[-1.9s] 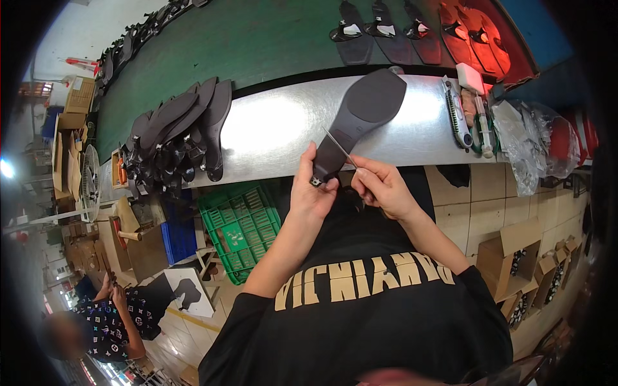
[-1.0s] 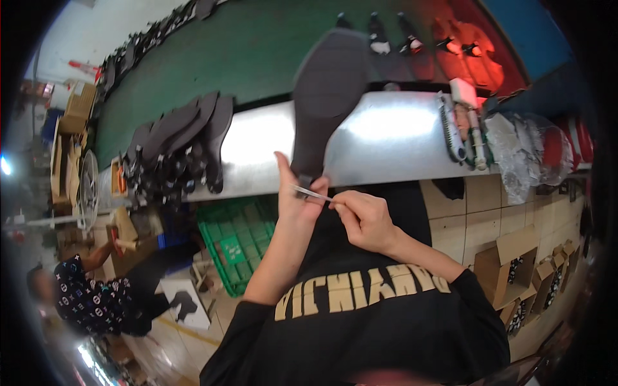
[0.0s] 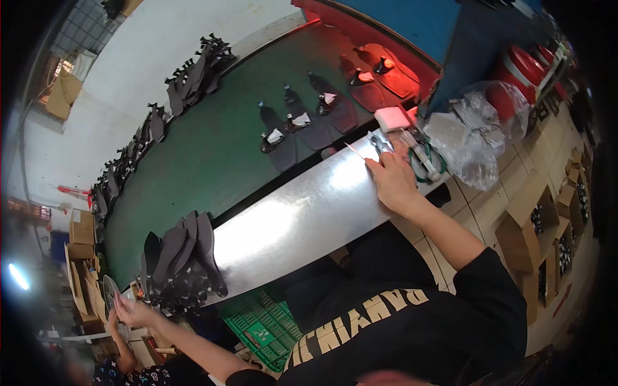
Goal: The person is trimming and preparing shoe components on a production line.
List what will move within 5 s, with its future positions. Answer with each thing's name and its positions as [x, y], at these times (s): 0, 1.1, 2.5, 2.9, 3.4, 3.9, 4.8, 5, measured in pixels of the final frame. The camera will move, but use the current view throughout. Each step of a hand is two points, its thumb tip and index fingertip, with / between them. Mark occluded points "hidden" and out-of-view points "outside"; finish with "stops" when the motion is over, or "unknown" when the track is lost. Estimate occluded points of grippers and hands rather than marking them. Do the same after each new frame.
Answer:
wooden-handled metal awl: [365, 159] [380, 174] stops
black heeled shoe sole: [278, 141] [317, 229] [317, 254] [327, 255] [335, 255] [341, 251] [330, 255] [337, 256]
left hand: [120, 298]/[116, 293] [303, 231]/[301, 217] [291, 262]/[284, 242] [295, 271]/[289, 251] [300, 266]/[299, 242] [304, 268]/[298, 241] [292, 261]/[294, 237] [296, 262]/[305, 247]
right hand: [380, 173]/[370, 163] [335, 185]/[316, 178] [334, 262]/[316, 244] [331, 264]/[310, 247] [329, 263]/[315, 247] [329, 263]/[319, 258] [330, 272]/[324, 265] [330, 263]/[321, 249]

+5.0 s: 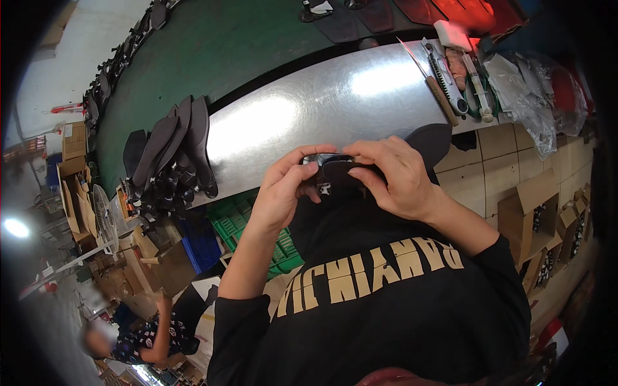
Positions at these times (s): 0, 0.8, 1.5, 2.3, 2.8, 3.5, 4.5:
wooden-handled metal awl: [431, 84] [431, 84] [351, 131] [321, 177] [312, 190] [320, 144] [408, 59]
black heeled shoe sole: [372, 166] [354, 178] [305, 112] [335, 117] [325, 107] [137, 117] [131, 170]
black heeled shoe sole: [333, 18] [333, 18] [333, 18] [333, 18] [333, 18] [333, 18] [320, 20]
left hand: [312, 162]/[326, 145] [306, 167]/[308, 161] [275, 145]/[288, 143] [248, 157]/[292, 154] [241, 156]/[279, 156] [122, 174]/[126, 164] [315, 17]/[305, 18]
right hand: [357, 173]/[353, 151] [338, 161]/[334, 156] [370, 138]/[358, 130] [329, 182]/[315, 163] [323, 195]/[323, 193] [328, 151]/[331, 161] [419, 82]/[412, 59]

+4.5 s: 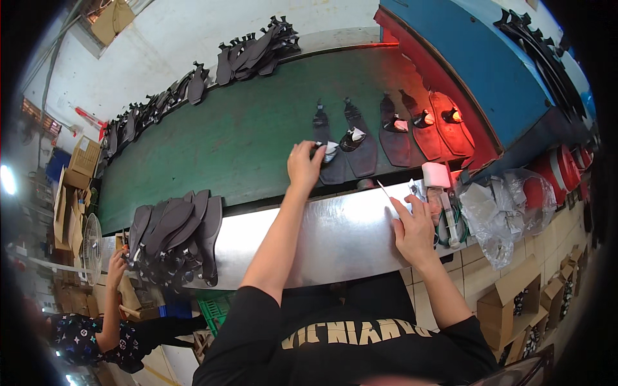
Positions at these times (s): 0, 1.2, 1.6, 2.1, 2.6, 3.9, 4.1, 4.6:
wooden-handled metal awl: [394, 203] [410, 217] stops
black heeled shoe sole: [329, 154] [298, 317] [304, 315] [312, 318] [325, 318] [331, 306] [326, 308] [325, 310]
left hand: [326, 150]/[317, 148] [276, 301]/[274, 279] [281, 301]/[280, 280] [288, 307]/[285, 288] [287, 314]/[291, 298] [295, 301]/[297, 278] [293, 301]/[298, 277] [295, 300]/[303, 279]
right hand: [400, 221]/[397, 202] [317, 317]/[311, 291] [322, 313]/[315, 294] [322, 315]/[310, 297] [320, 317]/[304, 300] [320, 304]/[316, 301] [322, 314]/[315, 305] [319, 315]/[317, 308]

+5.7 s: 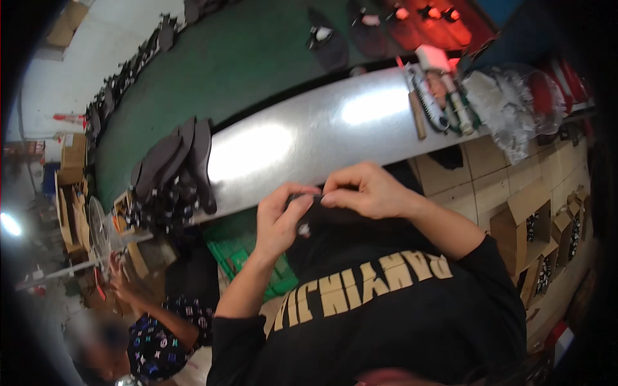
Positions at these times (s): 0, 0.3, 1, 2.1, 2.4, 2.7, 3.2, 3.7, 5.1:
wooden-handled metal awl: [414, 101] [404, 83] [320, 194] [311, 218] [313, 192] [290, 221] [333, 149] [386, 99] [394, 111]
black heeled shoe sole: [348, 212] [290, 144] [313, 132] [329, 158] [248, 131] [226, 120] [118, 195] [129, 186] [129, 186]
black heeled shoe sole: [327, 41] [327, 41] [327, 41] [327, 41] [327, 41] [327, 41] [327, 41] [327, 41] [325, 180]
left hand: [308, 199]/[315, 195] [232, 186]/[232, 169] [281, 168]/[295, 166] [223, 203]/[269, 188] [253, 175]/[272, 181] [222, 170]/[240, 168] [101, 235]/[105, 231] [255, 80]/[247, 68] [286, 187]/[281, 163]
right hand: [328, 200]/[331, 202] [387, 93]/[387, 75] [326, 195]/[309, 174] [319, 222]/[313, 221] [318, 200]/[319, 200] [295, 229]/[294, 225] [337, 157]/[340, 167] [394, 109]/[389, 97] [341, 198]/[329, 160]

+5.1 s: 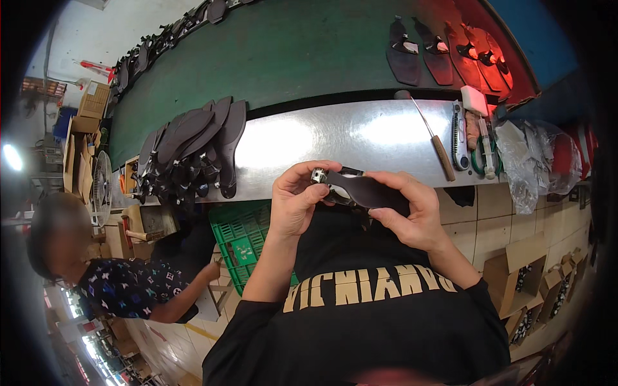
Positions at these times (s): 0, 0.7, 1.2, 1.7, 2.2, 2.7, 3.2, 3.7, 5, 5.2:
wooden-handled metal awl: [436, 142] [436, 142] [436, 142] [436, 142] [436, 142] [436, 142] [436, 142] [436, 142] [347, 202] [349, 201]
black heeled shoe sole: [367, 191] [367, 193] [383, 201] [387, 200] [388, 200] [383, 201] [390, 203] [387, 202] [345, 143] [353, 146]
left hand: [324, 188]/[324, 164] [329, 194]/[330, 171] [330, 207]/[337, 182] [339, 199]/[348, 173] [340, 200]/[347, 173] [340, 196]/[347, 169] [343, 196]/[353, 188] [346, 194]/[348, 191] [314, 167]/[324, 168] [319, 167]/[329, 170]
right hand: [375, 211]/[374, 173] [375, 209]/[370, 181] [373, 212]/[363, 182] [376, 203]/[369, 180] [370, 213]/[368, 204] [366, 216]/[368, 203] [374, 208]/[374, 191] [368, 204]/[372, 190] [356, 208]/[348, 173] [356, 206]/[348, 176]

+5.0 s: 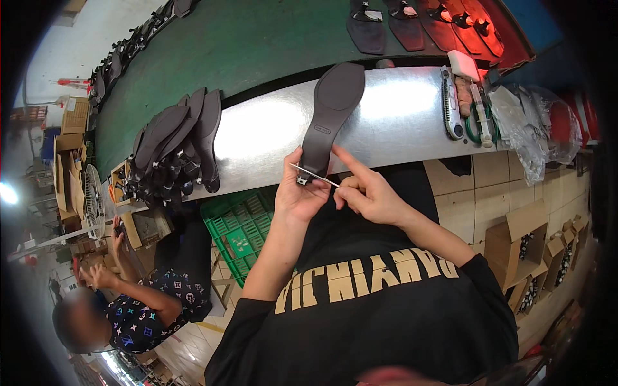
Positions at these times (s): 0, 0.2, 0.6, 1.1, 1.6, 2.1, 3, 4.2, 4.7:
wooden-handled metal awl: [334, 184] [337, 182] [337, 174] [329, 185] [326, 179] [320, 196] [348, 163] [416, 92] hidden
black heeled shoe sole: [327, 121] [336, 122] [335, 130] [349, 140] [275, 112] [253, 124] [128, 118] [148, 135] [148, 135]
black heeled shoe sole: [367, 26] [367, 26] [367, 26] [367, 26] [367, 26] [367, 26] [367, 26] [355, 28] [385, 126]
left hand: [297, 150]/[307, 150] [301, 149]/[312, 151] [276, 151]/[299, 156] [224, 174]/[287, 169] [266, 149]/[293, 156] [231, 144]/[263, 154] [116, 139]/[119, 137] [361, 30]/[349, 23] [362, 113]/[361, 92]
right hand: [345, 189]/[332, 153] [345, 187]/[333, 156] [346, 184]/[332, 160] [338, 195]/[326, 184] [339, 187]/[337, 184] [329, 206]/[330, 205] [355, 173]/[356, 178] [423, 118]/[420, 95] [442, 100]/[427, 72]

